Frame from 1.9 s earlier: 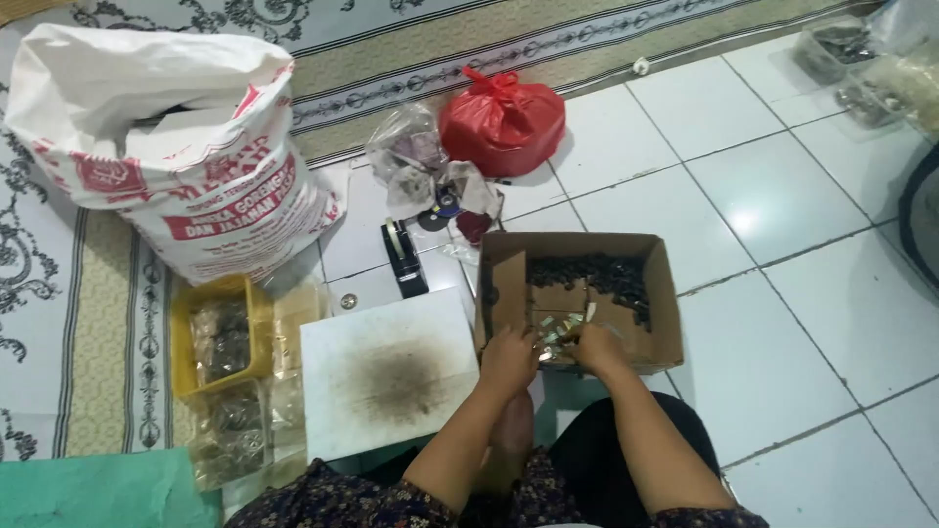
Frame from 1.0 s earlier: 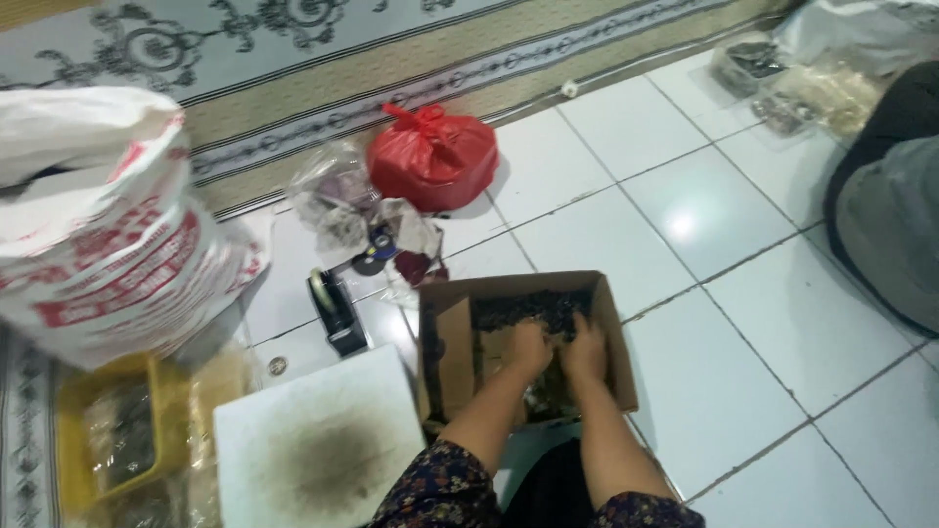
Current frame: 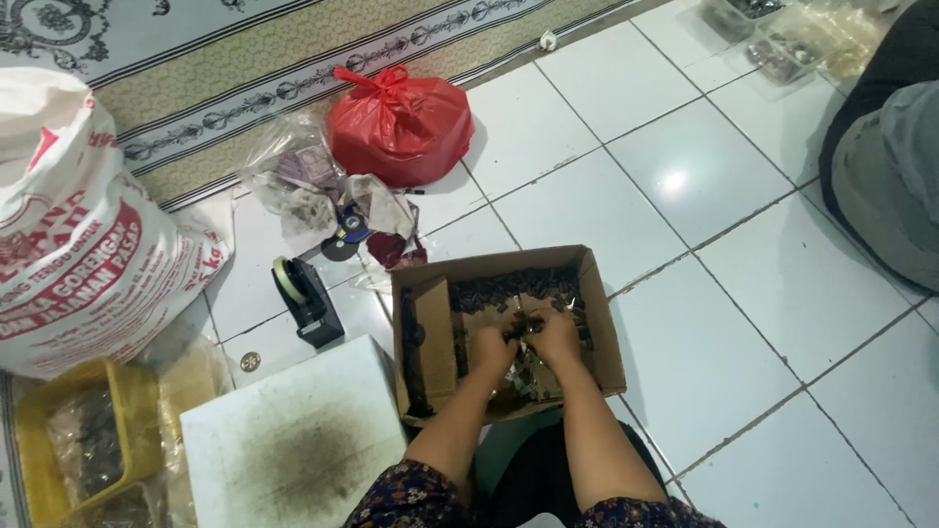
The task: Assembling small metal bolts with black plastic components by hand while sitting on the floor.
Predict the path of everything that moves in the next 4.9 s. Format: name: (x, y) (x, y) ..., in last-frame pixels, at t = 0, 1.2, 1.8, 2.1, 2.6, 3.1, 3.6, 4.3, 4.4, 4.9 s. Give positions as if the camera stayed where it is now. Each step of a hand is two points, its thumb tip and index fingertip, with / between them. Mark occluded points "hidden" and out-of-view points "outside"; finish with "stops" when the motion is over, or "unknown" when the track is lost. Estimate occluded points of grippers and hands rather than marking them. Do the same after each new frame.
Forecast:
black plastic component with bolt: (525, 326) hidden (495, 382) (490, 380) (486, 383) (424, 439) (413, 448) (414, 456) (414, 457) (425, 454)
left hand: (512, 341)/(510, 331) (540, 436)/(530, 419) (504, 391)/(485, 376) (491, 384)/(481, 376) (488, 391)/(488, 384) (420, 442)/(423, 431) (413, 447)/(417, 437) (417, 452)/(420, 444) stops
right hand: (526, 334)/(534, 316) (501, 370)/(509, 349) (492, 382)/(494, 368) (490, 380)/(491, 370) (496, 365)/(495, 357) (438, 427)/(441, 403) (414, 451)/(409, 442) (417, 462)/(410, 461) (418, 464)/(411, 463) (432, 463)/(427, 447)

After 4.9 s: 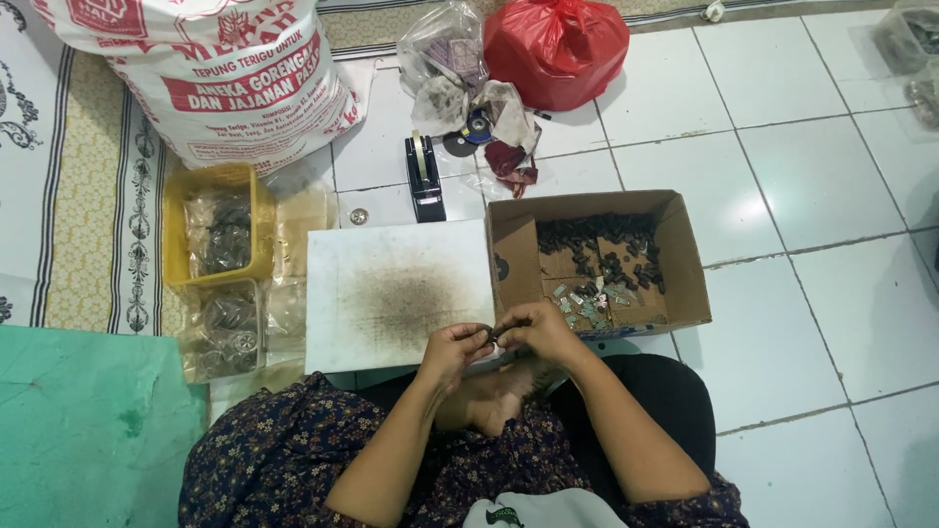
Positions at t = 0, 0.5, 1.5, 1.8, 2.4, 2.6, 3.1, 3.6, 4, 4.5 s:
black plastic component with bolt: (491, 333) (490, 331) (437, 333) stops
black plastic component with bolt: hidden hidden hidden hidden hidden hidden (553, 287) (554, 288) (503, 298) (471, 311)
left hand: (489, 332)/(489, 330) (489, 329)/(489, 327) (434, 335)/(432, 319) (428, 327)/(424, 313) (574, 296)/(574, 289) (571, 299)/(570, 291) (551, 296)/(554, 280) (554, 296)/(548, 285) (508, 306)/(506, 291) (472, 315)/(472, 301)
right hand: (499, 340)/(497, 326) (497, 335)/(495, 327) (443, 341)/(442, 329) (447, 345)/(447, 326) (579, 292)/(581, 289) (581, 289)/(579, 292) (558, 286)/(555, 286) (560, 277)/(560, 277) (534, 288)/(539, 287) (479, 309)/(473, 298)

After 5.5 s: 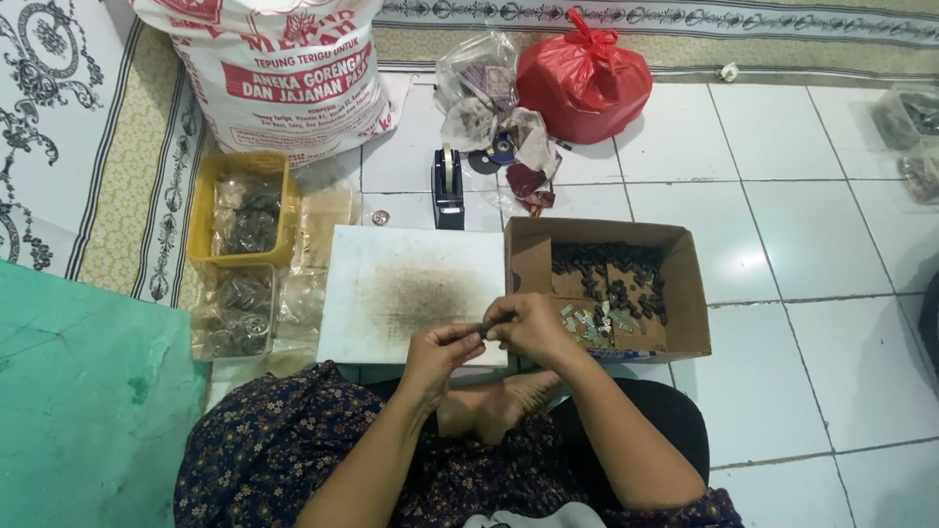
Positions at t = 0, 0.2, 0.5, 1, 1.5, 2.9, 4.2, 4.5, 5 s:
black plastic component with bolt: (483, 329) (466, 304) (455, 312) (449, 325) stops
black plastic component with bolt: hidden hidden hidden hidden hidden (581, 301) (503, 323) (492, 326) (487, 335)
left hand: (484, 334)/(480, 325) (462, 311)/(460, 303) (451, 310)/(446, 303) (442, 319)/(441, 310) (442, 314)/(440, 304) (578, 313)/(572, 304) (497, 329)/(497, 322) (487, 329)/(490, 324) (484, 334)/(487, 332)
right hand: (489, 337)/(484, 328) (473, 314)/(472, 302) (465, 313)/(463, 305) (462, 328)/(459, 325) (482, 322)/(472, 319) (579, 303)/(580, 305) (504, 322)/(507, 317) (497, 321)/(498, 318) (494, 337)/(493, 331)

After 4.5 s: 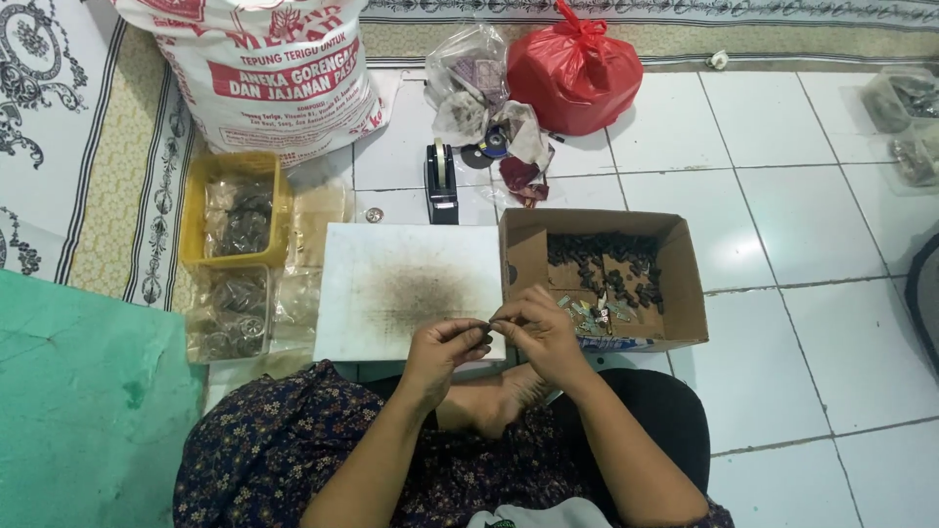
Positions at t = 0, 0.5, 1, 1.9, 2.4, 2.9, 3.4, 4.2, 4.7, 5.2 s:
black plastic component with bolt: (487, 327) (483, 336) (468, 316) (451, 312) stops
left hand: (483, 329)/(486, 324) (480, 334)/(483, 332) (465, 315)/(465, 310) (440, 301)/(442, 293) (440, 304)/(441, 294) (439, 303)/(439, 294) (527, 298)/(525, 284) (586, 288)/(586, 275) (591, 278)/(578, 275) (572, 306)/(565, 300)
right hand: (493, 321)/(494, 318) (490, 337)/(489, 331) (474, 314)/(473, 305) (461, 311)/(459, 304) (463, 318)/(458, 308) (474, 315)/(464, 304) (623, 295)/(622, 286) (600, 291)/(595, 278) (587, 289)/(588, 278) (627, 268)/(630, 262)

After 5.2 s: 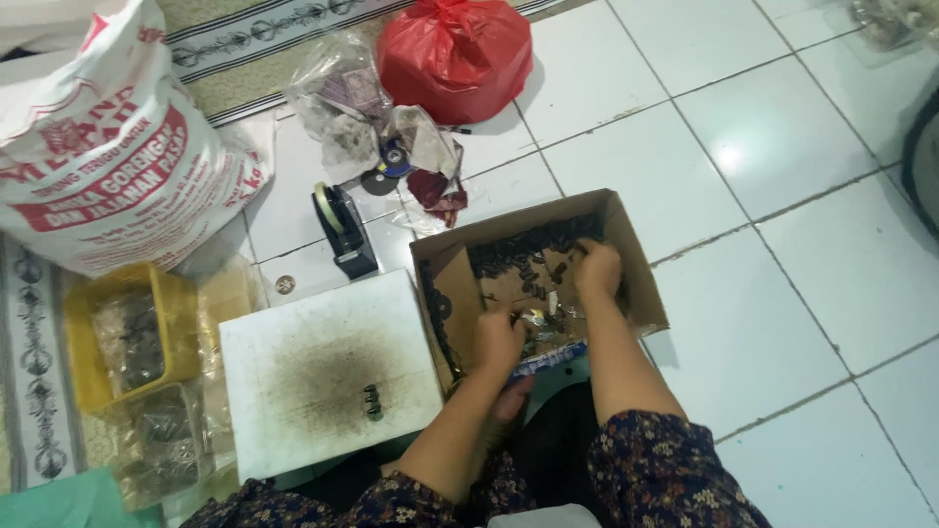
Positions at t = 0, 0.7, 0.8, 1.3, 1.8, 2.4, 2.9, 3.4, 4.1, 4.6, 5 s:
black plastic component with bolt: hidden hidden hidden (574, 252) (522, 300) (513, 331) (517, 334) (534, 302) (479, 365) (478, 376) (476, 393)
left hand: (521, 323)/(513, 317) (518, 330)/(514, 322) (515, 329)/(515, 319) (515, 328)/(513, 319) (506, 336)/(493, 318) (504, 341)/(507, 332) (510, 342)/(507, 331) (507, 351)/(494, 333) (477, 378)/(470, 363) (475, 381)/(471, 369) (479, 400)/(474, 388)
right hand: (578, 254)/(582, 245) (580, 250)/(582, 243) (572, 252)/(579, 251) (570, 261)/(574, 252) (521, 315)/(523, 291) (510, 344)/(511, 313) (519, 335)/(519, 304) (534, 317)/(536, 291) (479, 363)/(478, 343) (482, 386)/(470, 364) (482, 406)/(469, 383)

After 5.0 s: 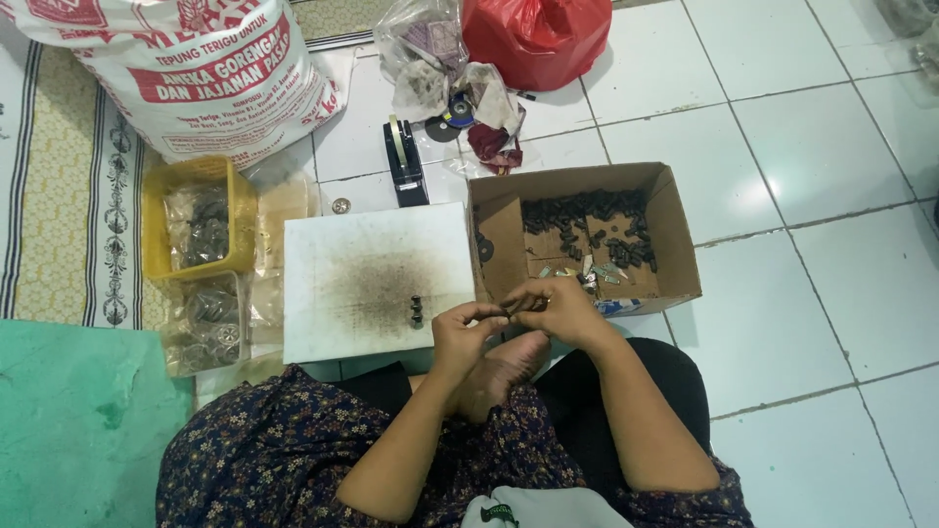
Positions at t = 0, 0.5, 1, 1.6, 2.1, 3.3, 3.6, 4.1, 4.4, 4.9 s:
black plastic component with bolt: (506, 311) (493, 298) (482, 300) (455, 304) (412, 276) (419, 293) stops
left hand: (506, 320)/(503, 309) (496, 307)/(489, 292) (482, 310)/(475, 299) (461, 312)/(452, 303) (404, 281)/(403, 271) (496, 249)/(493, 233) (566, 285)/(570, 280) (555, 278)/(552, 266) (543, 264)/(538, 258) (554, 279)/(529, 240)
right hand: (511, 320)/(502, 299) (500, 300)/(499, 284) (484, 306)/(483, 293) (463, 309)/(458, 300) (419, 275)/(418, 267) (559, 251)/(554, 236) (588, 253)/(589, 241) (563, 259)/(566, 250) (543, 275)/(548, 266) (546, 266)/(549, 260)

